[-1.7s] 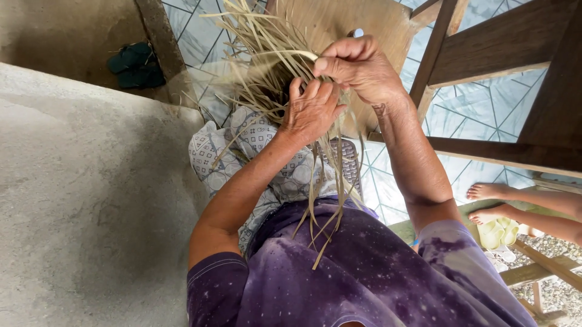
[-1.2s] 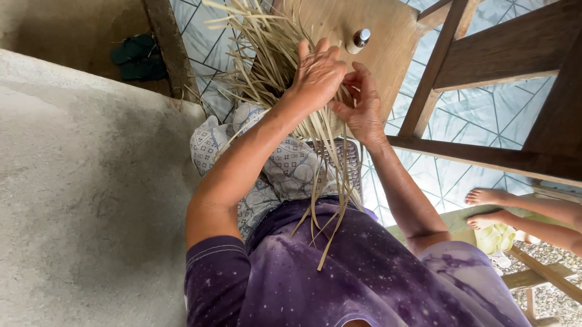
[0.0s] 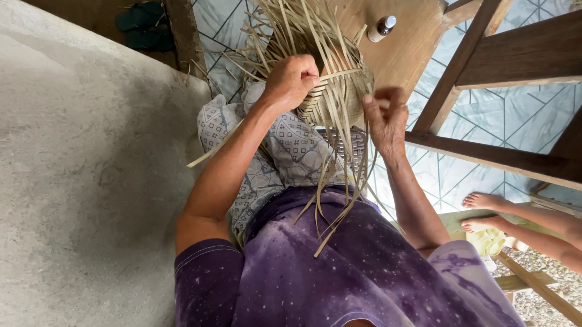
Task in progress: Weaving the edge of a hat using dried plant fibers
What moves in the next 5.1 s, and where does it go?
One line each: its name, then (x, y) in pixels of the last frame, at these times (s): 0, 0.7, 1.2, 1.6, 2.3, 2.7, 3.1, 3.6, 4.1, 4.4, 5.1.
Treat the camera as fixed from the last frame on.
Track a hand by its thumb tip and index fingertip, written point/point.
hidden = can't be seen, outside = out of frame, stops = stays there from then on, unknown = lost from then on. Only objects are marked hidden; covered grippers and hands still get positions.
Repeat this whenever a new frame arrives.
small brown bottle with white cap: (381, 29) (381, 29) (381, 29) (381, 29) (381, 29) (384, 26) (392, 87) (367, 63) (368, 70) (373, 86) (368, 99)
left hand: (314, 80)/(312, 83) (309, 85)/(312, 87) (333, 76)/(310, 85) (329, 74)/(302, 86) (327, 74)/(303, 87) (323, 73)/(300, 85) (328, 74)/(308, 82) (327, 76)/(299, 88) (327, 82)/(320, 81) (326, 81)/(320, 82) (327, 76)/(300, 88)
right hand: (365, 98)/(374, 97) (333, 116)/(337, 117) outside/(348, 1) (350, 64)/(357, 63) (404, 23)/(409, 26) (382, 15)/(386, 14) (407, 70)/(392, 74) (379, 44)/(368, 51) (377, 55)/(369, 68) (379, 67)/(368, 77) (369, 89)/(363, 93)

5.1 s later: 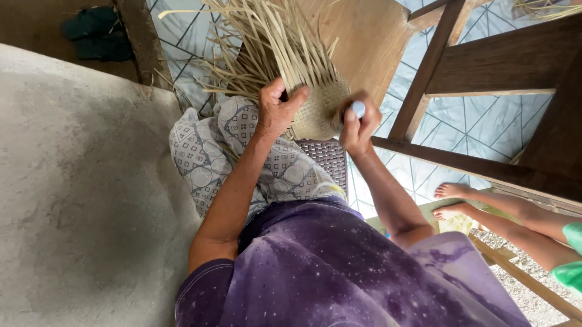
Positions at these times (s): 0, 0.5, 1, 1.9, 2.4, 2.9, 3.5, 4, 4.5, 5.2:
small brown bottle with white cap: (350, 113) (349, 130) (340, 75) (344, 74) (348, 69) (354, 118) (340, 123) (344, 121) (343, 113) (334, 131)
left hand: (306, 89)/(280, 101) (304, 92)/(298, 92) (306, 87)/(299, 86) (307, 90)/(300, 80) (307, 88)/(301, 78) (304, 85)/(298, 78) (310, 85)/(289, 97) (309, 84)/(287, 98) (307, 85)/(287, 99) (309, 86)/(292, 98)
right hand: (352, 103)/(344, 106) (349, 115)/(340, 121) (350, 55)/(337, 65) (353, 52)/(339, 66) (350, 54)/(339, 68) (354, 108)/(348, 102) (349, 116)/(341, 113) (349, 113)/(339, 110) (343, 104)/(338, 104) (332, 128)/(328, 121)

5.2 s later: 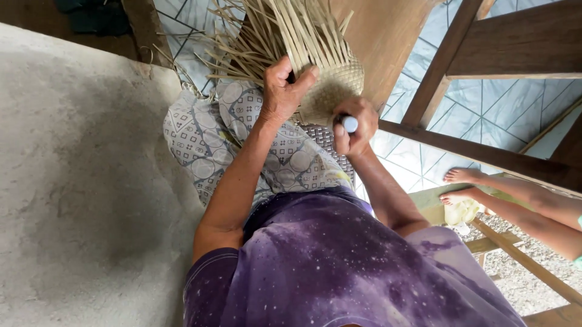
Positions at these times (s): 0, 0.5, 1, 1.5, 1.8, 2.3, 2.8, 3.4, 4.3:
small brown bottle with white cap: (343, 124) (352, 122) (360, 117) (370, 105) (355, 54) (361, 71) (366, 75) (366, 55) (374, 87)
left hand: (316, 68)/(298, 82) (317, 67)/(292, 83) (315, 69)/(297, 76) (311, 77)/(308, 66) (311, 76)/(307, 68) (314, 73)/(303, 71) (317, 69)/(294, 83) stops
right hand: (341, 119)/(337, 110) (352, 118)/(347, 109) (361, 109)/(353, 101) (370, 92)/(361, 96) (360, 39)/(348, 51) (366, 60)/(358, 69) (373, 65)/(364, 73) (379, 39)/(366, 48) (388, 66)/(375, 74)

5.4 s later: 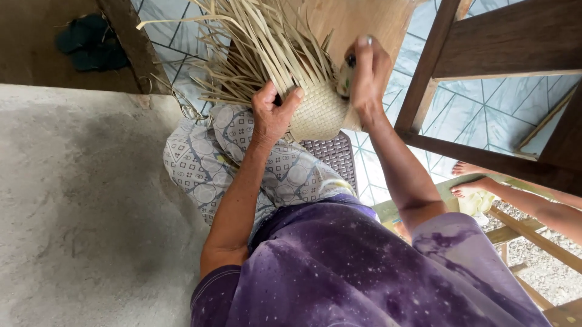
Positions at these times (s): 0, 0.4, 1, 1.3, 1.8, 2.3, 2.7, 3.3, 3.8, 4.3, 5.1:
small brown bottle with white cap: (351, 67) (356, 75) (351, 53) (352, 77) (354, 90) (353, 99) (354, 83) (357, 102) (358, 90) (352, 110) (336, 84)
left hand: (299, 91)/(275, 108) (299, 91)/(284, 106) (299, 92)/(286, 106) (299, 92)/(278, 108) (299, 92)/(281, 109) (298, 94)/(288, 95) (298, 91)/(285, 105) (298, 94)/(282, 102) (298, 92)/(281, 108) (297, 92)/(278, 108) (299, 97)/(293, 88)
right hand: (363, 43)/(348, 61) (367, 48)/(355, 67) (364, 25)/(354, 46) (363, 43)/(355, 67) (364, 63)/(354, 78) (362, 73)/(352, 85) (360, 62)/(349, 69) (365, 78)/(352, 87) (366, 66)/(353, 74) (359, 89)/(350, 95) (342, 68)/(334, 77)

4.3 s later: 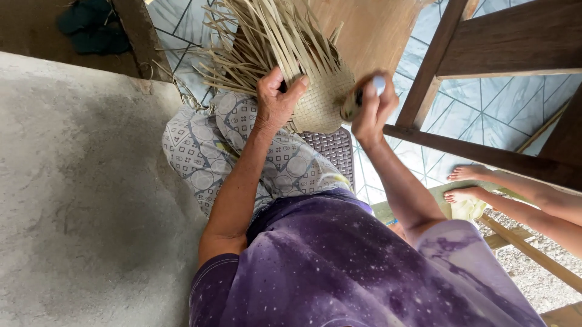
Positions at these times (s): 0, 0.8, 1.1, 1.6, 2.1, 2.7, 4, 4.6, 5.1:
small brown bottle with white cap: (360, 99) (346, 72) (353, 121) (347, 105) (338, 95) (345, 125) (352, 86) (357, 64) (362, 59)
left hand: (305, 79)/(285, 94) (305, 87)/(301, 77) (304, 86)/(299, 75) (305, 86)/(301, 76) (306, 82)/(291, 89) (307, 85)/(303, 76) (307, 80)/(286, 95) (308, 79)/(290, 93) (308, 78)/(292, 91)
right hand: (370, 77)/(359, 84) (354, 55)/(345, 65) (351, 107)/(345, 108) (347, 96)/(342, 96) (339, 84)/(334, 85) (340, 125)/(332, 114) (360, 75)/(348, 82) (371, 46)/(358, 56) (378, 38)/(360, 54)

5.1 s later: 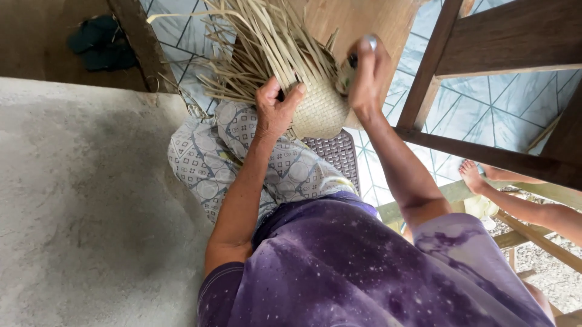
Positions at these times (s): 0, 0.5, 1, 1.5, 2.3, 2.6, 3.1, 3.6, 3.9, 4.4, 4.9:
small brown bottle with white cap: (353, 65) (351, 59) (344, 66) (342, 81) (336, 100) (323, 82) (343, 76) (357, 74) (365, 91) (377, 87) (349, 134)
left hand: (302, 86)/(287, 100) (302, 87)/(282, 103) (302, 94)/(297, 85) (304, 93)/(298, 79) (300, 86)/(277, 101) (303, 87)/(299, 90) (301, 91)/(297, 84) (304, 92)/(295, 91) (304, 88)/(293, 97) (295, 109)/(290, 82) (272, 105)/(279, 79)
right hand: (367, 45)/(351, 60) (367, 37)/(350, 51) (353, 42)/(339, 58) (348, 68)/(339, 77) (342, 89)/(334, 91) (328, 72)/(322, 79) (348, 62)/(339, 76) (363, 58)/(350, 72) (374, 66)/(362, 74) (374, 58)/(372, 65) (350, 117)/(344, 111)

